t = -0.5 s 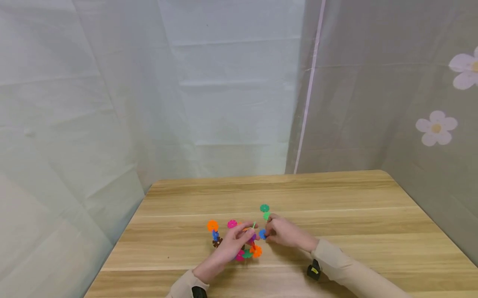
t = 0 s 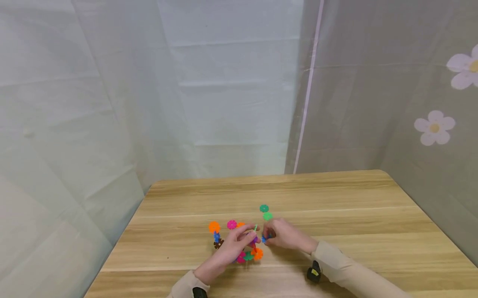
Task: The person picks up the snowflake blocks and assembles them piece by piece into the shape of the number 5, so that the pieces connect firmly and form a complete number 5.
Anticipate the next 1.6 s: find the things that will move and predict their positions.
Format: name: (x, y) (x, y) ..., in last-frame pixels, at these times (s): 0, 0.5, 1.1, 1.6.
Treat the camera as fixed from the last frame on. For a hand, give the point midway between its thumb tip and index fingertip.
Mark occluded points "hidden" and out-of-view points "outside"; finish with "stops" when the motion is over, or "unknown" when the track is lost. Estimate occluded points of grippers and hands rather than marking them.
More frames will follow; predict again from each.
blue snowflake block: (264, 239) (269, 237) (264, 230) (265, 222)
right hand: (258, 243) (258, 243) (253, 229) (254, 221)

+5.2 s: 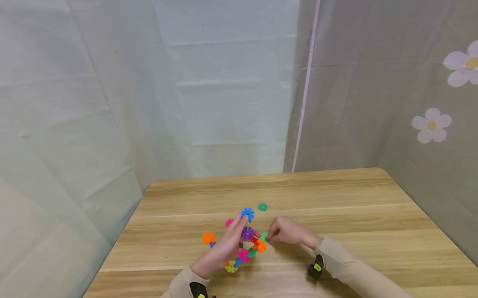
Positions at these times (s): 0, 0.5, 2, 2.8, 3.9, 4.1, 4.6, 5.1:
multicolored snowflake block assembly: (243, 255) (244, 255) (243, 258) (244, 258) (244, 257) (248, 254) (251, 240) (258, 235)
blue snowflake block: (248, 214) (247, 215) (251, 221) (252, 220) (253, 219) (254, 215) (236, 203) (235, 206)
light green snowflake block: (264, 237) (269, 244) (261, 215) (261, 215) (260, 215) (260, 210) (240, 195) (236, 196)
left hand: (241, 213) (238, 213) (246, 224) (247, 225) (249, 220) (248, 218) (231, 203) (233, 205)
right hand: (261, 243) (257, 246) (254, 213) (254, 214) (254, 215) (253, 210) (252, 221) (254, 222)

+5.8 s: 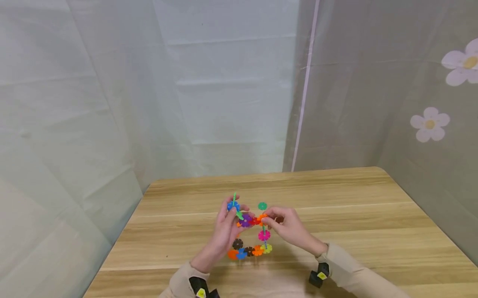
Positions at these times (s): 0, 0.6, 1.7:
multicolored snowflake block assembly: (260, 235) (256, 231) (240, 218)
blue snowflake block: (233, 207) (234, 205) (216, 197)
light green snowflake block: (235, 199) (237, 196) (214, 186)
left hand: (230, 201) (228, 194) (207, 185)
right hand: (253, 221) (252, 217) (242, 249)

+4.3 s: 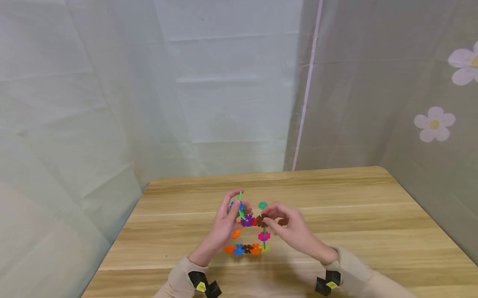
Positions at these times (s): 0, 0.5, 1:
brown snowflake block: (261, 221) (263, 204) hidden
right hand: (254, 218) (258, 203) unknown

